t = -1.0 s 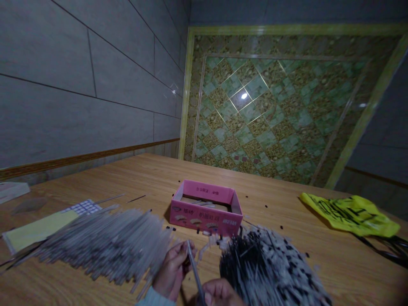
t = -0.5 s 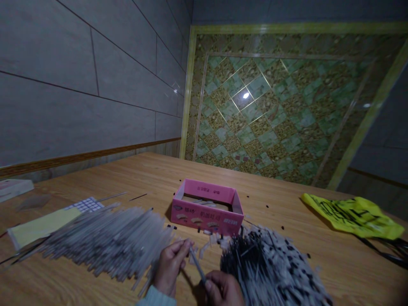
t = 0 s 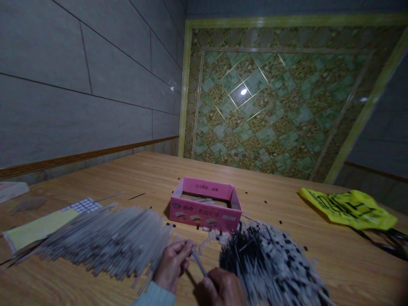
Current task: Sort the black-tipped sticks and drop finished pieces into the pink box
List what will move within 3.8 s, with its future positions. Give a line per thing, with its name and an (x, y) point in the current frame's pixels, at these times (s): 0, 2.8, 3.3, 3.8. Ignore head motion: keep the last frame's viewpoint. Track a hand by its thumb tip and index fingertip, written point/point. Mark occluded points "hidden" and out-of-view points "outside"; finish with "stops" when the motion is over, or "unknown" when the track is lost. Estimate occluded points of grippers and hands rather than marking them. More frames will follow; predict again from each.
translucent plastic tube: (200, 264) (214, 213) (206, 197) hidden
left hand: (194, 241)/(194, 249) (198, 244)/(204, 245) (219, 281)/(220, 290) (224, 287)/(223, 301)
right hand: (203, 278)/(205, 290) (213, 227)/(209, 230) (209, 198)/(208, 197) (179, 262)/(174, 261)

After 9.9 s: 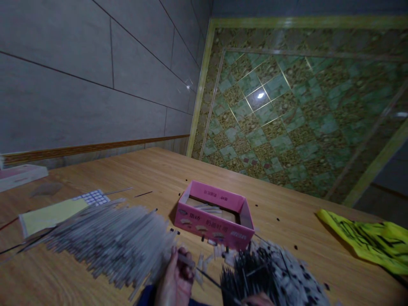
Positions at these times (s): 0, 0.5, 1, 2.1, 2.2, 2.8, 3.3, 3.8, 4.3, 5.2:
translucent plastic tube: (184, 258) (189, 261) (198, 266) (197, 269) (197, 269) (195, 267) (196, 266) (200, 270) stops
left hand: (180, 249)/(184, 250) (190, 250)/(191, 257) (203, 261)/(204, 266) (200, 262)/(201, 270) (199, 261)/(201, 268) (200, 262)/(201, 271) (198, 260)/(200, 265) (204, 265)/(203, 270) (203, 264)/(203, 273) (206, 267)/(209, 274)

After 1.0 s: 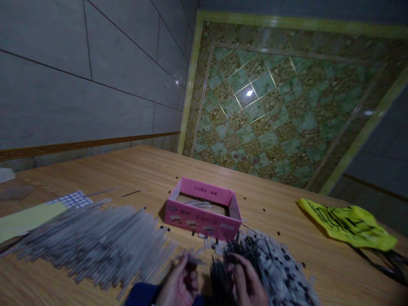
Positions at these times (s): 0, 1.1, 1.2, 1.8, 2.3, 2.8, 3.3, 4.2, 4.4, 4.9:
left hand: (192, 252)/(193, 258) (189, 254)/(190, 261) (188, 253)/(190, 259) (189, 254)/(190, 262) (186, 252)/(189, 257) (192, 256)/(191, 261) (191, 256)/(191, 264) (194, 258)/(198, 264) (193, 257)/(197, 262) (196, 258)/(198, 268)
right hand: (234, 263)/(227, 254) (218, 239)/(218, 239) (218, 238)/(218, 238) (211, 238)/(209, 240) (213, 282)/(215, 277) (213, 282)/(213, 276) (214, 281)/(213, 278) (215, 274)/(212, 284) (216, 271)/(210, 281) (215, 276)/(209, 286)

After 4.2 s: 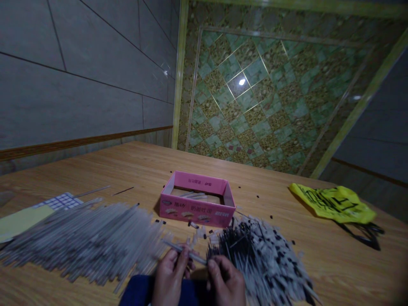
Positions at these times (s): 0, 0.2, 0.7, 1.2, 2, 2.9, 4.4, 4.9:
translucent plastic tube: (185, 252) (186, 250) (186, 253) (184, 250) (186, 251) (187, 250) (183, 272) (187, 240)
small black cap: (208, 263) (208, 258) (207, 264) (205, 260) (206, 265) (207, 265) (202, 286) (213, 250)
left hand: (188, 247)/(193, 252) (188, 246)/(193, 250) (191, 247)/(194, 256) (187, 245)/(191, 250) (190, 246)/(193, 253) (190, 246)/(193, 250) (186, 269)/(188, 267) (192, 240)/(193, 239)
right hand: (210, 260)/(207, 269) (210, 256)/(205, 266) (209, 262)/(204, 271) (206, 262)/(204, 262) (209, 260)/(204, 278) (212, 260)/(205, 272) unknown

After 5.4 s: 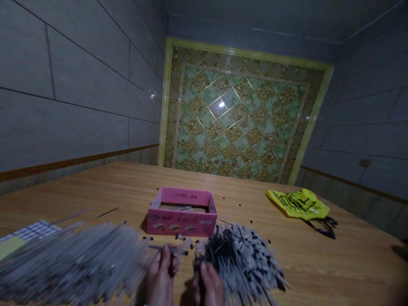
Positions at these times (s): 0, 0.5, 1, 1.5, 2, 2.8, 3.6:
translucent plastic tube: (167, 250) (163, 253) (163, 254) (163, 253) (170, 253) (193, 265) (196, 267)
small black cap: (186, 252) (178, 253) (179, 256) (180, 260) (181, 264) hidden hidden
small translucent cap: hidden hidden (180, 236) (186, 233) (193, 242) (208, 242) (208, 241)
left hand: (170, 248)/(175, 251) (164, 247)/(167, 250) (166, 247)/(169, 251) (164, 248)/(169, 251) (170, 246)/(175, 249) (192, 258)/(198, 273) (195, 262)/(201, 278)
right hand: (206, 252)/(201, 263) (194, 238)/(191, 237) (188, 236)/(185, 237) (185, 233)/(184, 239) (197, 243)/(194, 244) (211, 233)/(210, 244) (210, 234)/(207, 246)

